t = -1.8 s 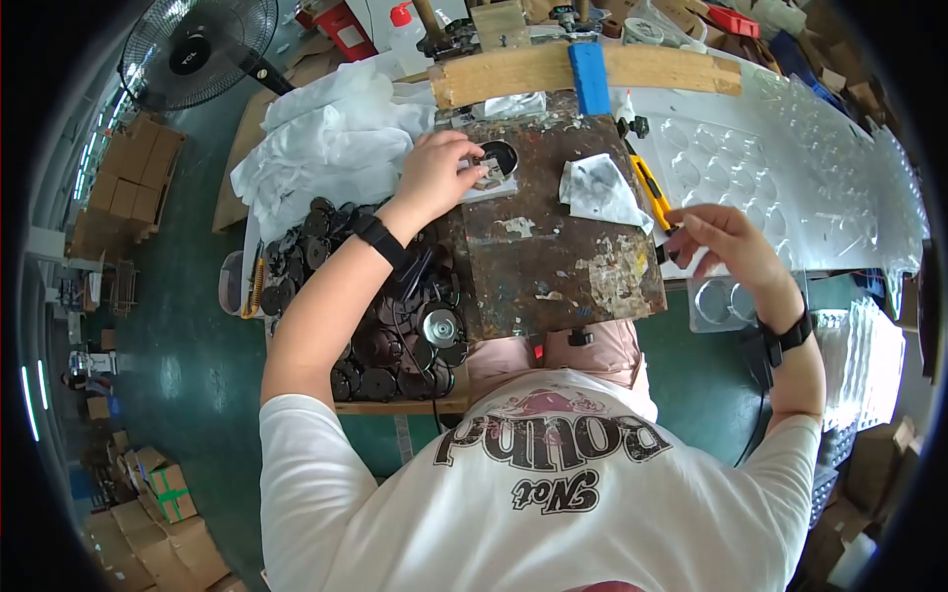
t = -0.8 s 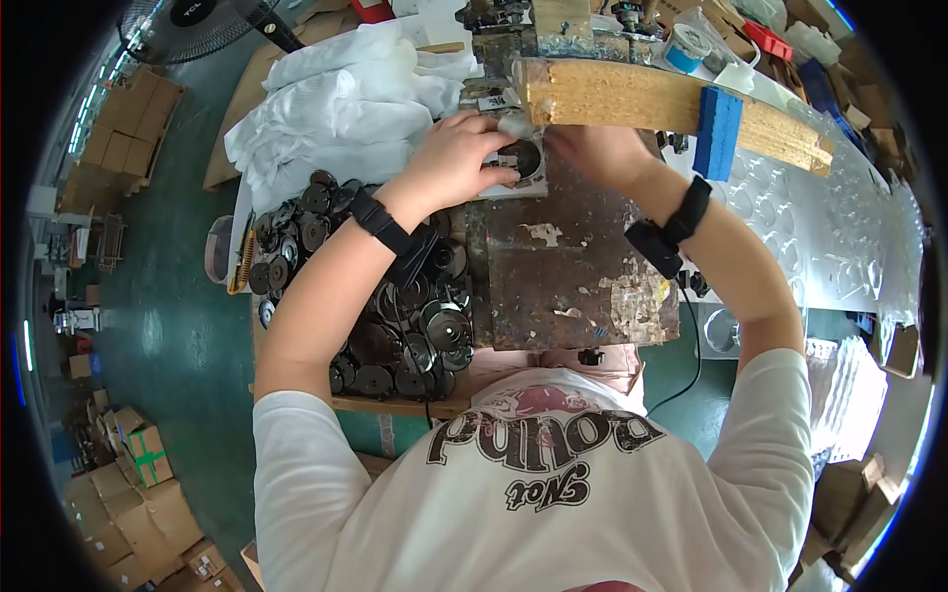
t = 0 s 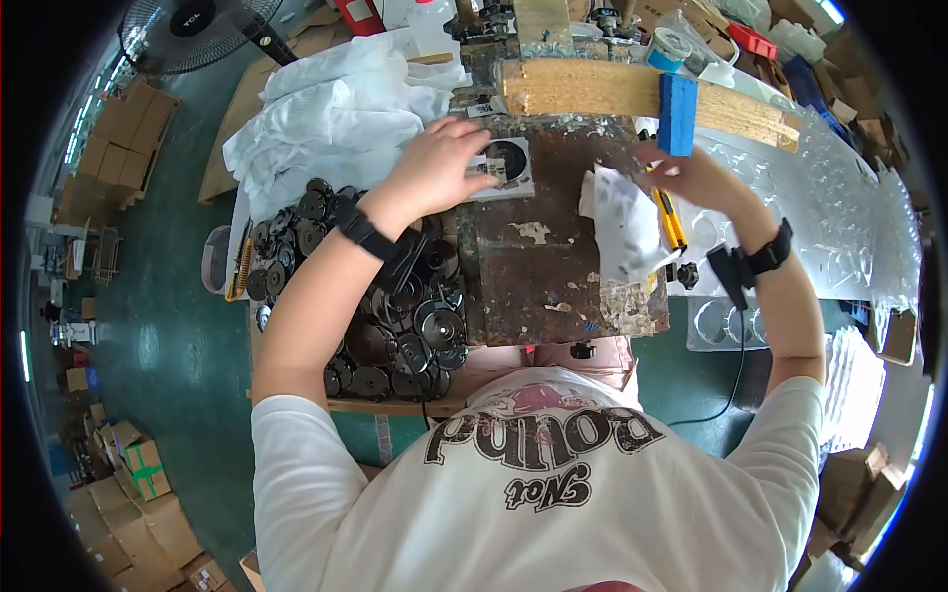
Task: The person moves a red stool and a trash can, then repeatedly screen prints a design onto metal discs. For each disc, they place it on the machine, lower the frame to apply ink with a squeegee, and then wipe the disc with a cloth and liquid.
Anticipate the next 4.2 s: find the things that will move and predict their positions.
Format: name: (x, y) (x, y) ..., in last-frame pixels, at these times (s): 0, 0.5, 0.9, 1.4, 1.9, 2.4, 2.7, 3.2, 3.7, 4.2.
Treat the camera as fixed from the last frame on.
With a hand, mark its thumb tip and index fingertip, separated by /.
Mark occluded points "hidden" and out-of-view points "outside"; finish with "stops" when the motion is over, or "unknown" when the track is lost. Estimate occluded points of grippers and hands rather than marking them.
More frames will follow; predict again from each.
metal disc with tape tab: (505, 160) (505, 160) (505, 160) (505, 160) (505, 160) (527, 160) (589, 222) (607, 274) (580, 272) (516, 155)
wooden screen printing frame: (652, 92) (589, 169) (570, 183) (576, 183) (649, 101) (653, 94) stops
wooden squeegee: (541, 22) (541, 22) (527, 106) (550, 103) (549, 30) stops
left hand: (490, 169)/(492, 126) (511, 208)/(508, 159) (513, 252)/(499, 188) (515, 247)/(504, 186) (494, 153)/(500, 115) (510, 162)/(507, 142) (576, 210)/(582, 186) (595, 272)/(603, 230) (572, 272)/(586, 233) (513, 160)/(506, 128)
right hand: (652, 175)/(642, 154) (620, 46)/(609, 16) (555, 115)/(542, 93) (572, 112)/(556, 83) (735, 115)/(727, 98) (693, 200)/(682, 187) (642, 235)/(621, 223) (644, 278)/(625, 277) (625, 275)/(608, 270) (696, 220)/(676, 209)

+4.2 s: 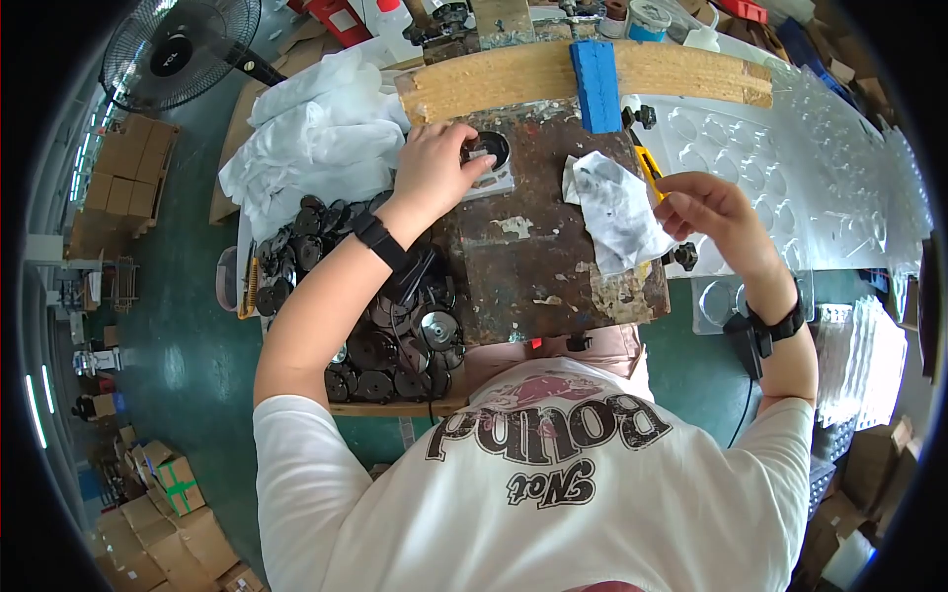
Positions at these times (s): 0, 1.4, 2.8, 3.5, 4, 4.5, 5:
metal disc with tape tab: (487, 151) (483, 158) (481, 159) (479, 162) (473, 167) stops
stained white cloth: (618, 210) (618, 210) (618, 210) (510, 157) (514, 161) (580, 195) (580, 195)
wooden screen printing frame: (587, 70) (587, 70) (587, 70) (587, 70) (587, 70) (587, 70) (543, 167)
wooden squeegee: (504, 21) (504, 21) (504, 21) (504, 21) (504, 21) (504, 21) (513, 62)
left hand: (486, 157)/(475, 125) (478, 175)/(485, 140) (478, 173)/(479, 139) (470, 176)/(467, 146) (469, 175)/(467, 145) (449, 154)/(446, 117) (487, 235)/(473, 174)
right hand: (678, 197)/(657, 188) (647, 107)/(648, 99) (627, 101)/(643, 100) (501, 148)/(494, 134) (523, 163)/(500, 152) (683, 124)/(673, 99) (538, 51)/(524, 20)

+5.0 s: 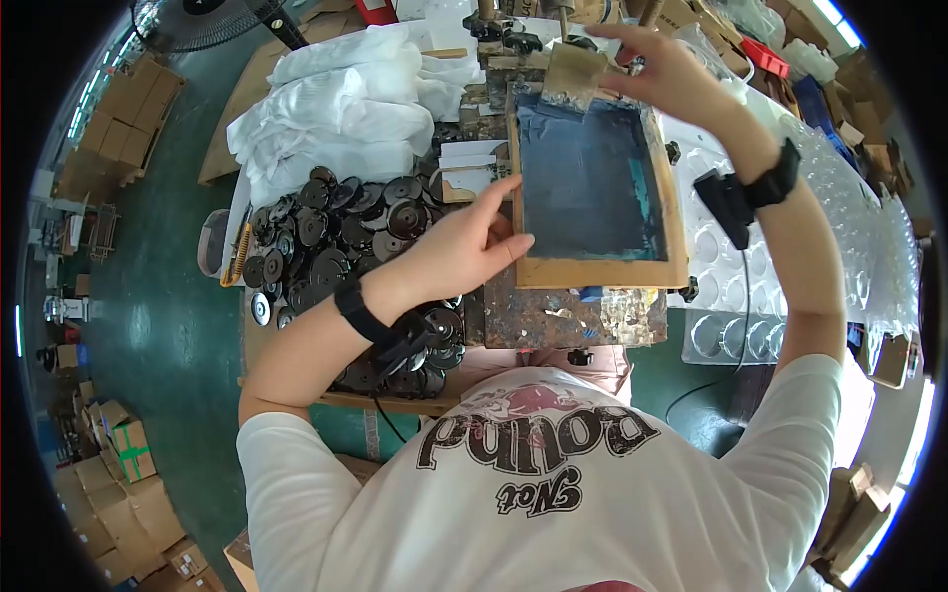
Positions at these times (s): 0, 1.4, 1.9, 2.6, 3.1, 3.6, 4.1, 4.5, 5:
metal disc with tape tab: (518, 163) (518, 163) (584, 170) (619, 289) (614, 289) (553, 222) (511, 187) (512, 164) (528, 159)
wooden screen printing frame: (592, 185) (674, 112) stops
wooden squeegee: (572, 77) (565, 33) stops
left hand: (527, 240)/(519, 177) (507, 163)/(499, 122) (560, 172)/(558, 155) (618, 273)/(625, 245) (614, 276)/(625, 246) (542, 210)/(547, 190) (497, 177)/(499, 160) (500, 160)/(497, 142) (517, 168)/(512, 140)
right hand: (607, 75)/(599, 42) (750, 163)/(742, 149) (676, 200)/(661, 190) (662, 287)/(637, 279) (653, 286)/(633, 282) (682, 136)/(679, 137) (658, 131)/(665, 148) (650, 125)/(658, 137) (655, 166)/(655, 160)

